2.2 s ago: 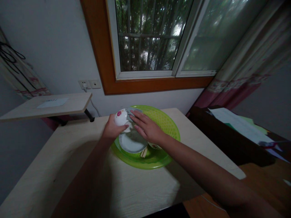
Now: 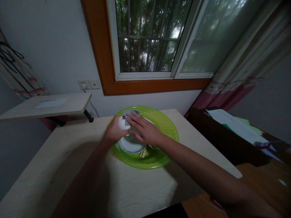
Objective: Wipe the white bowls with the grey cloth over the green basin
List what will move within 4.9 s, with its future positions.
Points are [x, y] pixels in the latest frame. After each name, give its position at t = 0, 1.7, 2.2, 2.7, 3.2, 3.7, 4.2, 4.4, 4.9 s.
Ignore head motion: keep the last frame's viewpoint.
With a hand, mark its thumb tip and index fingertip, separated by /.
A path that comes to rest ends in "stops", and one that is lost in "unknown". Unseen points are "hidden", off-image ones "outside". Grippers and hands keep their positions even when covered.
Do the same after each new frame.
white bowl with flower pattern: [125, 124] hidden [125, 120] [127, 123] [127, 119] [129, 122] [128, 123] [126, 123] [122, 116]
grey cloth: [130, 116] [129, 116] [136, 114] [132, 115] [140, 117] [138, 114] [133, 116] [130, 116] [136, 115]
right hand: [133, 132]/[126, 119] [134, 132]/[124, 125] [137, 125]/[134, 111] [134, 128]/[128, 115] [135, 125]/[136, 110] [137, 125]/[136, 111] [136, 127]/[132, 116] [134, 130]/[126, 119] [137, 126]/[133, 111]

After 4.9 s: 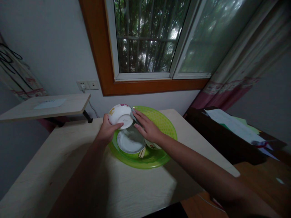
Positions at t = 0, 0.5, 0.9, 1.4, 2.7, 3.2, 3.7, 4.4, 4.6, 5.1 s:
white bowl with flower pattern: [121, 116] [123, 122] [124, 118] [128, 120] [125, 121] [122, 118] [124, 118] [127, 125] [126, 124] [125, 121]
grey cloth: [135, 115] [129, 116] [138, 117] [140, 118] [132, 115] [132, 116] [138, 118] [132, 117] [129, 118] [135, 115]
left hand: [124, 122]/[114, 116] [128, 129]/[119, 120] [127, 126]/[116, 118] [129, 129]/[119, 117] [128, 129]/[119, 119] [124, 124]/[115, 116] [126, 125]/[116, 117] [129, 132]/[123, 121] [128, 131]/[123, 122] [127, 128]/[118, 119]
right hand: [135, 126]/[132, 112] [131, 133]/[124, 119] [133, 126]/[134, 110] [135, 125]/[135, 109] [134, 127]/[129, 113] [133, 128]/[129, 113] [131, 128]/[134, 109] [134, 129]/[130, 114] [133, 131]/[125, 119] [134, 126]/[132, 110]

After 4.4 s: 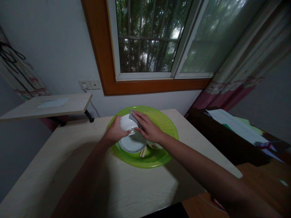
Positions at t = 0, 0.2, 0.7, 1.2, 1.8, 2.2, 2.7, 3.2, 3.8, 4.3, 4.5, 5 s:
white bowl with flower pattern: [128, 124] [127, 124] [127, 120] [127, 121] [127, 122] [125, 117] [128, 120] [129, 122] [129, 123] [128, 124] [126, 119] [124, 121]
grey cloth: [134, 117] [130, 117] [136, 115] [137, 116] [135, 116] [140, 119] [142, 118] [140, 118] [138, 116] [133, 117] [138, 115] [130, 117]
left hand: [131, 132]/[124, 120] [130, 131]/[124, 122] [128, 128]/[119, 119] [129, 128]/[120, 120] [130, 129]/[121, 120] [127, 124]/[117, 117] [129, 129]/[121, 117] [130, 131]/[122, 118] [131, 130]/[122, 120] [131, 130]/[123, 121] [128, 126]/[119, 118] [128, 127]/[119, 120]
right hand: [135, 129]/[132, 114] [134, 130]/[127, 119] [135, 125]/[134, 110] [136, 127]/[134, 110] [134, 128]/[132, 111] [134, 125]/[135, 110] [136, 125]/[136, 110] [136, 128]/[135, 112] [136, 128]/[135, 112] [134, 130]/[129, 115] [137, 125]/[135, 109] [131, 135]/[126, 119]

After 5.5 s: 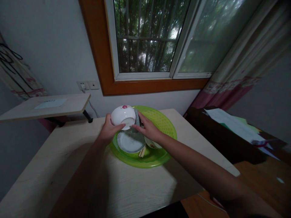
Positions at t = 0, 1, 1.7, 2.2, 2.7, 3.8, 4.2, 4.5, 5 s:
white bowl with flower pattern: [123, 117] [128, 121] [127, 123] [126, 121] [121, 117] [125, 121] [127, 119] [127, 119] [128, 122]
grey cloth: [137, 117] [136, 116] [132, 117] [135, 116] [131, 116] [134, 116] [141, 117] [141, 118] [138, 117]
left hand: [125, 124]/[115, 118] [129, 130]/[120, 119] [127, 130]/[120, 122] [128, 129]/[119, 120] [125, 125]/[116, 117] [128, 129]/[120, 120] [128, 128]/[119, 119] [129, 128]/[119, 117] [130, 131]/[121, 120]
right hand: [132, 127]/[134, 109] [134, 127]/[134, 110] [131, 130]/[128, 113] [133, 128]/[132, 110] [133, 129]/[128, 115] [133, 129]/[131, 112] [132, 127]/[135, 108] [133, 127]/[136, 108] [134, 129]/[134, 110]

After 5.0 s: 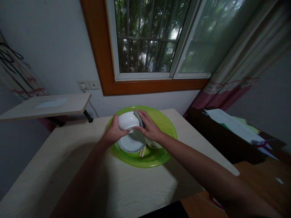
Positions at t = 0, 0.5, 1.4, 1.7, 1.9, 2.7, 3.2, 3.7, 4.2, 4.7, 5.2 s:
white bowl with flower pattern: [128, 122] [125, 121] [125, 119] [123, 117] [125, 116] [127, 119] [129, 121] [129, 123] [128, 122] [125, 122] [127, 124]
grey cloth: [139, 117] [134, 117] [134, 115] [137, 118] [139, 118] [141, 117] [142, 118] [139, 118] [136, 116] [133, 116] [132, 118]
left hand: [130, 130]/[122, 119] [129, 128]/[120, 120] [130, 127]/[121, 119] [127, 123]/[117, 117] [127, 124]/[117, 117] [129, 128]/[120, 117] [130, 131]/[121, 116] stops
right hand: [134, 128]/[135, 110] [134, 127]/[131, 113] [133, 129]/[132, 111] [133, 128]/[135, 108] [133, 126]/[135, 108] [135, 125]/[135, 109] [134, 127]/[135, 110] [135, 129]/[134, 111] [134, 129]/[133, 112] [132, 133]/[126, 118] [131, 131]/[125, 118]

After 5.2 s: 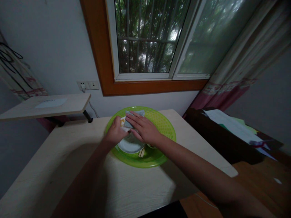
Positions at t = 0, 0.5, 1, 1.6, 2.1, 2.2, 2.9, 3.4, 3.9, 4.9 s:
white bowl with flower pattern: [126, 124] [127, 125] [127, 123] [123, 119] [124, 119] [124, 118] [123, 117] [125, 119] [124, 123] [128, 119]
grey cloth: [132, 118] [133, 118] [134, 118] [133, 116] [135, 116] [136, 117] [136, 120] [137, 116] [132, 115] [141, 117]
left hand: [130, 131]/[122, 123] [128, 131]/[123, 124] [130, 130]/[121, 121] [128, 126]/[117, 118] [129, 127]/[118, 119] [128, 126]/[117, 118] [126, 123]/[115, 117] [128, 126]/[118, 119] [129, 129]/[120, 121] [130, 127]/[119, 117]
right hand: [131, 131]/[125, 118] [131, 131]/[126, 118] [134, 127]/[129, 113] [132, 132]/[128, 116] [131, 130]/[129, 113] [132, 130]/[131, 112] [133, 129]/[136, 109] [135, 129]/[134, 111] [132, 134]/[123, 123] [134, 125]/[136, 109]

